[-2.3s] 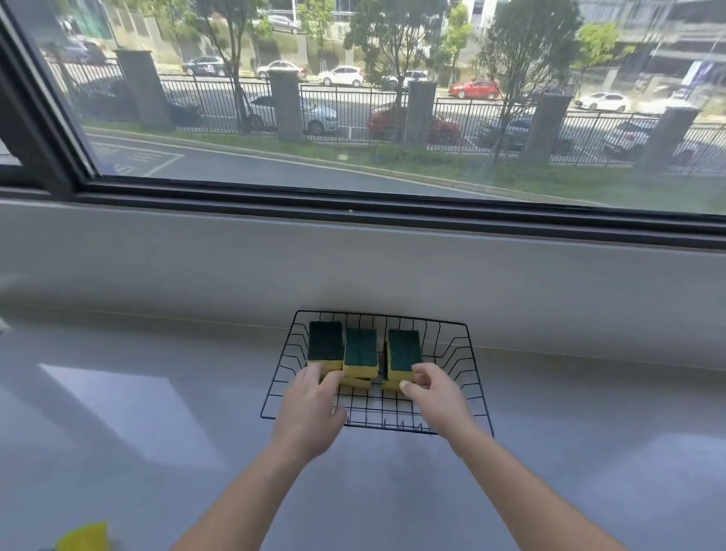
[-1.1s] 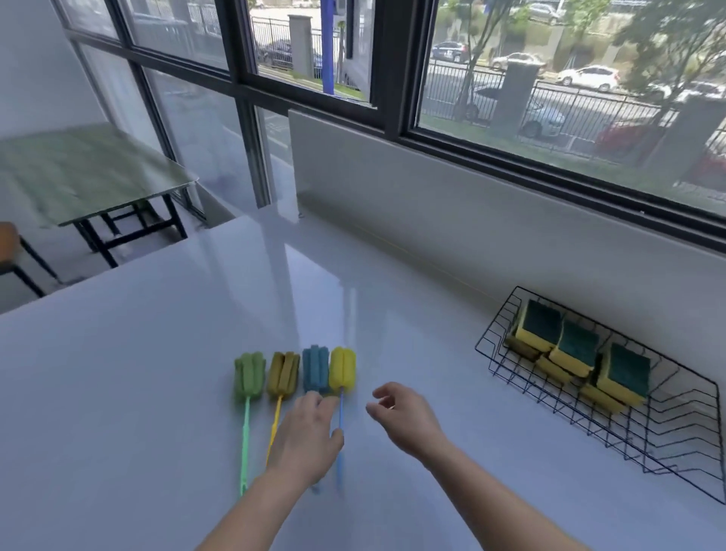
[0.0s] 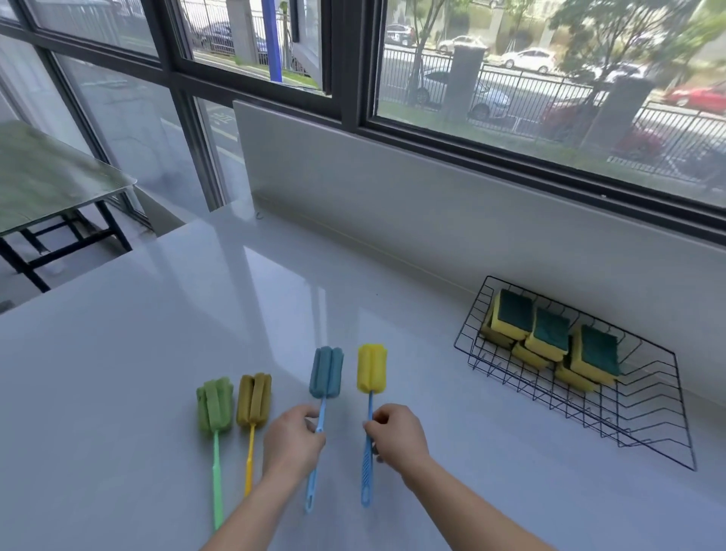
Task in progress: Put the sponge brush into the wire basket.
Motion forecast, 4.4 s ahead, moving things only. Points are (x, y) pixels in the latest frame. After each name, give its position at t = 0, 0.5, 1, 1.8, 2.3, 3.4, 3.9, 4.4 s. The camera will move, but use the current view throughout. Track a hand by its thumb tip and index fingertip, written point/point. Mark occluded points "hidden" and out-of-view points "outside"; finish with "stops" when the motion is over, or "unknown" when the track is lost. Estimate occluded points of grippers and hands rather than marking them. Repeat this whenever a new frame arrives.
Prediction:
blue sponge brush: (322, 403) (403, 365) (524, 339) (568, 389) (587, 383) (587, 383) (567, 394) (554, 398)
yellow sponge brush with blue handle: (371, 399) (449, 372) (604, 395) (673, 423) (658, 408) (557, 376) (552, 378) (555, 385)
left hand: (320, 434)/(322, 416) (388, 390)/(396, 377) (487, 335)/(506, 336) (539, 368)/(557, 373) (604, 378)/(596, 377) (518, 355)/(522, 351) (514, 353)/(521, 350) (520, 361)/(529, 361)
right hand: (371, 426)/(374, 436) (448, 397)/(447, 405) (597, 412)/(592, 422) (659, 431)/(652, 438) (643, 406)/(633, 412) (595, 412)/(612, 395) (611, 428)/(605, 401) (640, 433)/(623, 400)

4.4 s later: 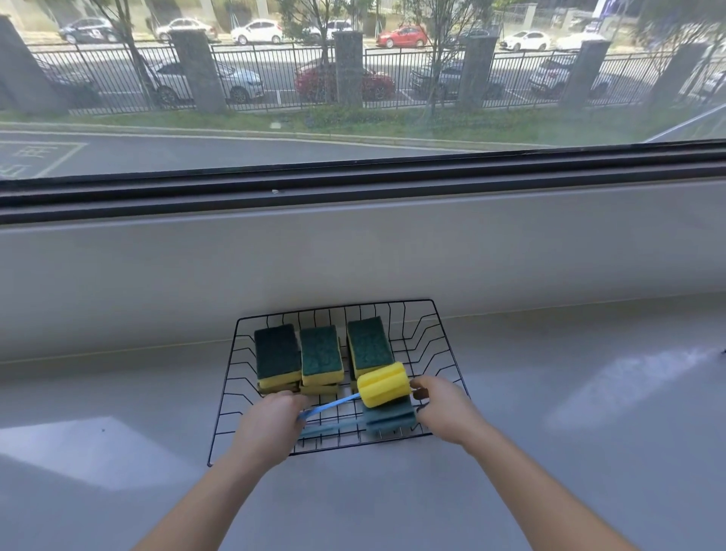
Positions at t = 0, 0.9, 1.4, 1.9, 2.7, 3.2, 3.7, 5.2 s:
green sponge brush: outside outside outside outside outside outside outside (355, 418)
tan sponge brush with orange handle: outside outside outside outside outside outside outside (436, 434)
left hand: (301, 410)/(314, 399) (295, 419)/(291, 395) (188, 529)/(174, 484) outside outside outside outside (320, 415)/(333, 405)
right hand: (429, 410)/(408, 379) (393, 394)/(396, 372) (301, 474)/(308, 424) outside/(170, 533) outside outside outside (432, 453)/(428, 463)

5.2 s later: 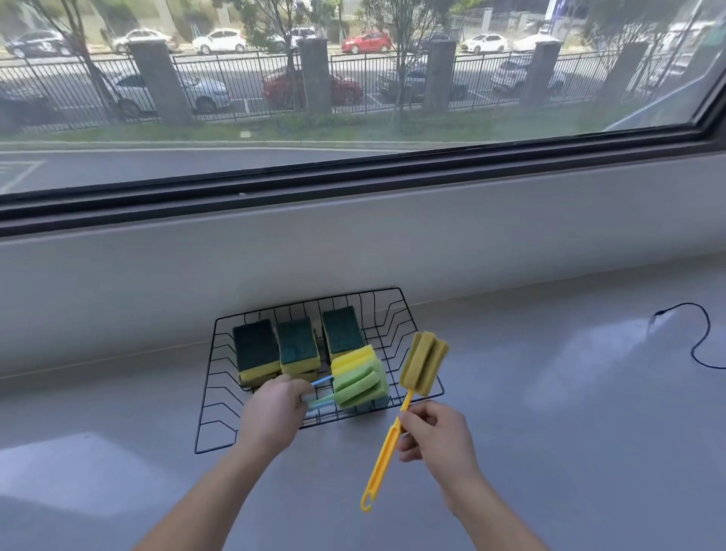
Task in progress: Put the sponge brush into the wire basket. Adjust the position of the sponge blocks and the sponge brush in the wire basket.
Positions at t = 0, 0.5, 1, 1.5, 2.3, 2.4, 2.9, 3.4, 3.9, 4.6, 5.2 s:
green and yellow sponge block stack: (298, 347) (298, 347) (298, 347) (298, 347) (298, 347) (298, 347) (298, 347) (298, 343) (298, 338) (300, 337) (303, 332)
tan sponge brush with orange handle: (406, 401) (373, 374) (330, 363) (323, 371) (328, 374) stops
left hand: (301, 398)/(313, 388) (345, 421)/(343, 402) (289, 381)/(291, 375) (294, 386)/(302, 368) (252, 373)/(243, 341) (260, 369)/(242, 334) (292, 368)/(279, 318) (293, 372)/(294, 319) (296, 368)/(294, 319) (302, 366)/(296, 316) (301, 372)/(296, 324)
right hand: (403, 418)/(400, 426) (363, 389)/(357, 395) (392, 396)/(387, 391) (402, 377)/(394, 373) (366, 314)/(370, 310) (352, 313)/(365, 311) (333, 326)/(341, 324) (331, 325)/(345, 334) (334, 305)/(350, 322) (349, 299)/(359, 314) (338, 318)/(349, 322)

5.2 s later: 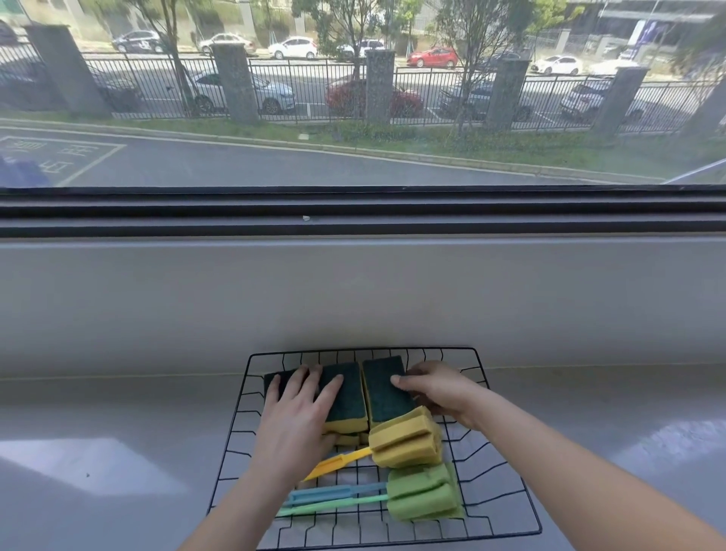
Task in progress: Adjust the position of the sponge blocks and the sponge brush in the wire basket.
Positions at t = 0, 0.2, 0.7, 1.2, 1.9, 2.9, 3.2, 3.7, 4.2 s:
green and yellow sponge block stack: (286, 396) (288, 397) (300, 401) (302, 419) (309, 443) (299, 459) (298, 460) (297, 469) (302, 466)
green and yellow sponge block stack: (345, 398) (347, 401) (355, 411) (355, 411) (362, 459) (342, 461) (338, 460) (334, 467) (336, 465)
green and yellow sponge block stack: (387, 389) (388, 393) (392, 392) (406, 404) (412, 440) (399, 436) stops
left hand: (334, 440)/(336, 376) (338, 438)/(340, 375) (334, 446)/(320, 374) (293, 438)/(274, 393) (352, 496)/(361, 423) (308, 502)/(310, 408) (302, 500)/(310, 405) (303, 497)/(311, 412) (302, 491)/(315, 410)
right hand: (390, 378)/(400, 381) (388, 389)/(400, 388) (413, 375)/(417, 387) (446, 389)/(444, 408) (415, 436)/(428, 433) (342, 503)/(337, 414) (348, 511)/(331, 404) (342, 499)/(333, 421) (340, 501)/(334, 418)

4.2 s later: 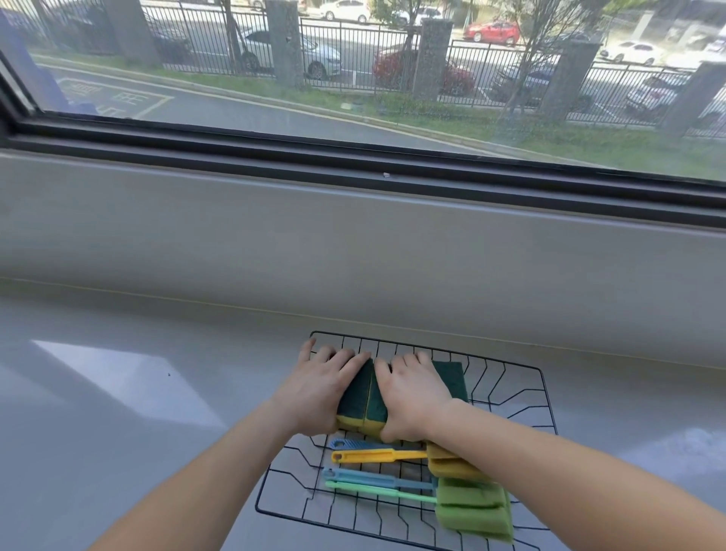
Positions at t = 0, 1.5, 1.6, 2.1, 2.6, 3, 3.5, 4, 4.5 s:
green and yellow sponge block stack: (386, 398) (408, 400) (406, 401) (409, 402) (408, 399) (414, 400) stops
green and yellow sponge block stack: (448, 383) (455, 396) (454, 397) (455, 403) (458, 409) (460, 404) (455, 397) stops
left hand: (349, 418)/(366, 352) (404, 430)/(406, 353) (399, 431)/(404, 355) (407, 438)/(409, 361) (401, 429)/(406, 357) (407, 430)/(412, 358) (407, 433)/(413, 359) (405, 431)/(412, 355) (404, 427)/(415, 352)
right hand: (382, 430)/(381, 362) (453, 384)/(464, 388) (453, 386)/(465, 389) (452, 394)/(453, 387) (463, 404)/(456, 391) (462, 392)/(463, 388) (458, 384)/(459, 381) (460, 388)/(466, 388) (452, 390)/(466, 388)

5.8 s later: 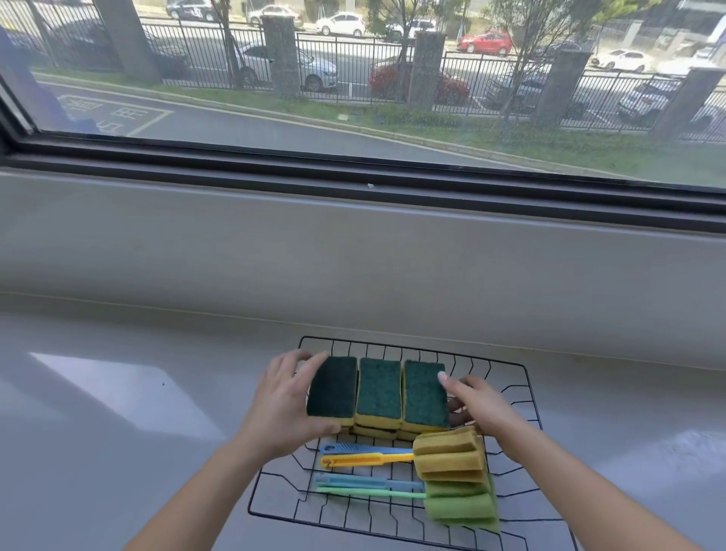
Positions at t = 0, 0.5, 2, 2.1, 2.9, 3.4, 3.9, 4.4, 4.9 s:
green sponge brush: (423, 495) (423, 495) (423, 495) (423, 495) (423, 495) (423, 495) (405, 498) (396, 497) (396, 499)
tan sponge brush with orange handle: (412, 457) (412, 457) (412, 457) (409, 463) (384, 451) (394, 446) (387, 447) stops
left hand: (340, 424)/(326, 349) (333, 419)/(330, 366) (340, 446)/(348, 436) (370, 453)/(374, 428) (368, 441)/(375, 436) (378, 443)/(384, 437) (377, 485)/(377, 473) (386, 483)/(394, 445) (381, 483)/(389, 451)
right hand: (438, 374)/(446, 390) (429, 390)/(434, 384) (487, 397)/(480, 402) (474, 433)/(477, 401) (471, 448)/(480, 412) (485, 478)/(482, 462) (447, 516)/(463, 491) (443, 500)/(454, 490) (438, 496)/(459, 495)

